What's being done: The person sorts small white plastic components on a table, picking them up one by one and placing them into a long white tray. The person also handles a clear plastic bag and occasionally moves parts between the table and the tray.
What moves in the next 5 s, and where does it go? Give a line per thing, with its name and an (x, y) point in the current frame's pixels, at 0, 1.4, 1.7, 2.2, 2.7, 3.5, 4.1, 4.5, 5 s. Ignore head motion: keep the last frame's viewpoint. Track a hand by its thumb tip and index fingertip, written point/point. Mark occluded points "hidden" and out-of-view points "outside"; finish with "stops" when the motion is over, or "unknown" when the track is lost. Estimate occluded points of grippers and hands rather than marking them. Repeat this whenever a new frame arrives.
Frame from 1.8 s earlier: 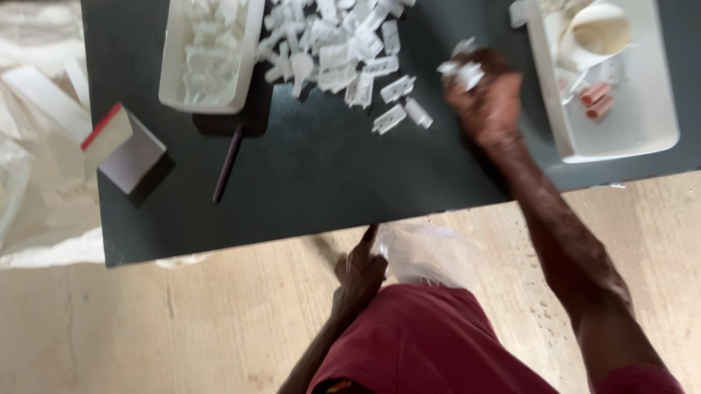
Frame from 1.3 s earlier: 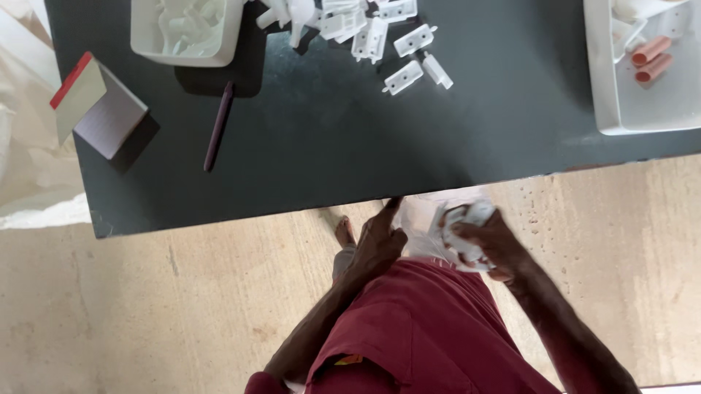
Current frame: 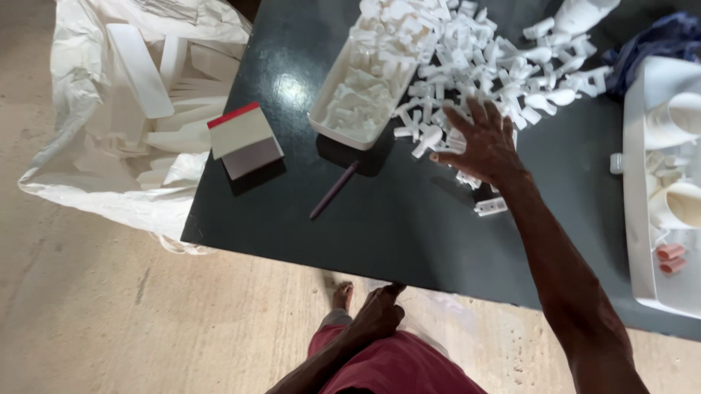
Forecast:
clear plastic bag: (440, 317) (408, 335) (411, 341) (402, 338) (419, 332) (413, 335) (426, 340) (418, 347) (423, 345)
handful of white plastic hinge pieces: hidden (557, 254) (425, 356) hidden hidden hidden hidden hidden hidden
handful of white plastic hinge pieces: hidden (479, 157) (479, 157) (479, 157) (479, 157) (503, 149) (416, 345) hidden hidden
left hand: (396, 307)/(403, 278) (384, 321)/(374, 327) (387, 320)/(394, 308) (385, 317)/(397, 301) (392, 308)/(398, 298) (387, 314)/(388, 310) (388, 328)/(414, 302) (386, 324)/(411, 299) (386, 322)/(394, 312)
right hand: (432, 161)/(445, 107) (554, 272)/(566, 256) (444, 377)/(427, 347) (426, 337)/(430, 329) (443, 188)/(491, 140) (498, 164)/(518, 150) (417, 334)/(406, 325) (426, 289)/(408, 284) (505, 296)/(518, 291)

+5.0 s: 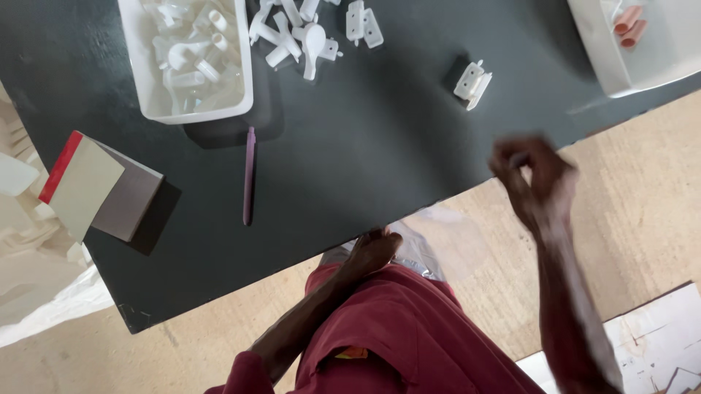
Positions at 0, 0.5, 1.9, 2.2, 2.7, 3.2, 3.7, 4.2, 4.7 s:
clear plastic bag: (436, 243) (423, 235) (408, 229) (408, 229) (408, 230) (412, 231) (401, 253) (411, 244) (397, 231)
small bunch of white plastic hinge pieces: (472, 84) (473, 64) (343, 40) (383, 45) (373, 45) (426, 52) (440, 249) hidden hidden
white T-shaped plastic piece: (313, 47) (313, 47) (313, 47) (313, 47) (340, 45) (331, 76) stops
left hand: (394, 245)/(396, 231) (388, 235)/(381, 241) (379, 228)/(378, 241) (377, 231)/(375, 243) (376, 234)/(372, 238) (378, 232)/(377, 239) (377, 240)/(371, 250) (383, 237)/(378, 247) (371, 233)/(368, 236)
right hand: (490, 167)/(499, 150) (470, 64)/(476, 38) (340, 55)/(344, 33) (370, 52)/(376, 31) (367, 56)/(382, 38) (441, 44)/(427, 34) (424, 244)/(424, 249) (412, 224)/(409, 222) outside

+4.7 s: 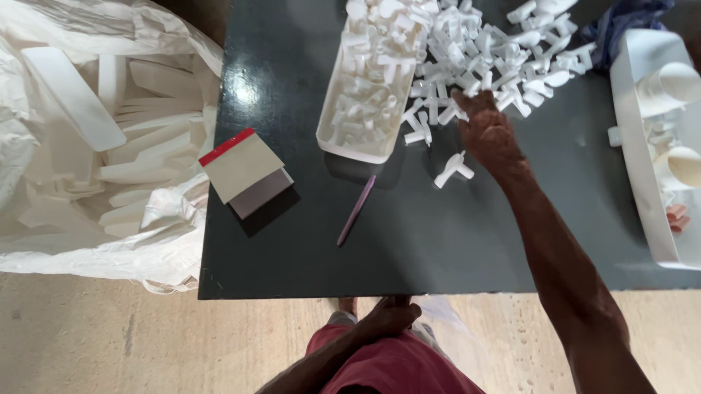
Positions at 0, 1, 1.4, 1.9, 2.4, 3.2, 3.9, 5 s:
clear plastic bag: (440, 317) (443, 313) hidden hidden hidden hidden hidden (427, 335)
handful of white plastic hinge pieces: hidden hidden hidden hidden hidden (460, 95) (501, 66) (458, 359)
left hand: (415, 310)/(410, 312) (405, 311)/(412, 305) (407, 311)/(418, 299) (403, 311)/(413, 298) (406, 296)/(410, 282) (409, 293)/(412, 276) (407, 283)/(411, 264) (412, 317)/(423, 294)
right hand: (462, 116)/(460, 96) (418, 93)/(424, 68) (482, 123)/(484, 109) (458, 139)/(455, 133) (448, 60)/(445, 42) (459, 84)/(466, 76) (513, 41)/(485, 53) (450, 341)/(441, 332)

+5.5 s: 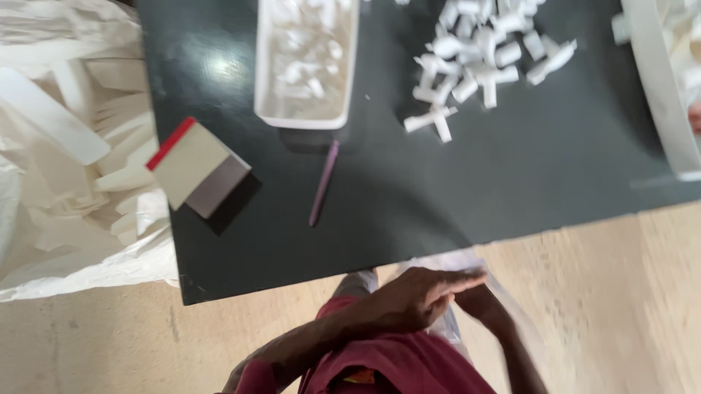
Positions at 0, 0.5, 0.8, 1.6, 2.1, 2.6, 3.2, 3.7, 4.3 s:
clear plastic bag: (460, 287) (451, 266) (440, 242) (450, 231) (446, 230) (442, 230) hidden hidden hidden
handful of white plastic hinge pieces: hidden hidden hidden outside (379, 16) outside outside outside outside
left hand: (445, 297)/(483, 274) (432, 242)/(463, 216) (418, 232)/(453, 215) (421, 247)/(450, 221) (426, 236)/(443, 216) (421, 244)/(445, 222) (429, 238)/(448, 222) (421, 240)/(445, 225) (434, 231)/(450, 217)
right hand: (449, 282)/(441, 275) (475, 70)/(478, 42) outside outside (372, 39)/(374, 1) outside outside outside outside

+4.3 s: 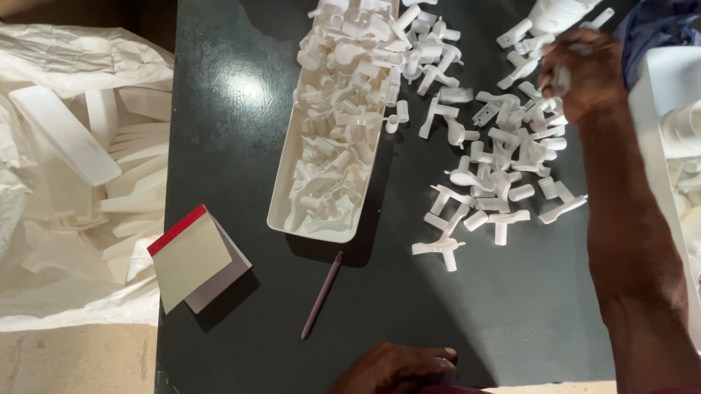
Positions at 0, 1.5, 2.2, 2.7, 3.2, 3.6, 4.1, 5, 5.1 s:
handful of white plastic hinge pieces: (562, 77) (472, 8) (530, 49) (507, 53) (456, 95) (490, 62) (595, 378) hidden hidden
left hand: (430, 388)/(449, 371) (425, 383)/(442, 367) (432, 377)/(445, 365) (431, 376)/(445, 361) (427, 381)/(445, 364) (422, 385)/(436, 361) outside/(449, 386) outside outside/(398, 391)
right hand: (546, 52)/(549, 53) (452, 17)/(458, 13) (530, 46)/(512, 39) (486, 23)/(491, 32) (462, 100)/(447, 87) (475, 68)/(475, 58) (610, 385)/(580, 359) (359, 368)/(353, 353) (378, 393)/(374, 381)

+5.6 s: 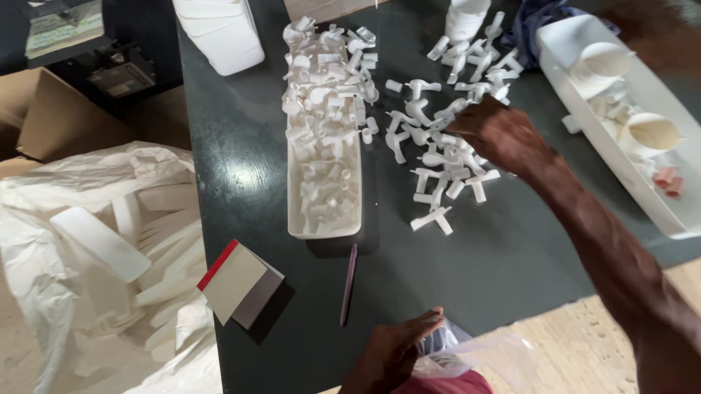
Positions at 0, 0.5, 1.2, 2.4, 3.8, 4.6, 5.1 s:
clear plastic bag: (469, 352) (451, 338) (451, 334) stops
small bunch of white plastic hinge pieces: hidden hidden hidden (449, 106) (457, 104) (409, 96) (385, 98)
left hand: (410, 345)/(438, 316) (423, 351)/(435, 327) (423, 349)/(437, 325) (421, 359)/(440, 320) (419, 358)/(437, 324) (423, 352)/(441, 320) (427, 350)/(445, 315)
right hand: (463, 137)/(451, 129) (448, 140)/(441, 132) (394, 77)/(392, 73) (448, 117)/(437, 102) (429, 84)/(431, 77) (406, 108)/(400, 98) (388, 107)/(386, 98)

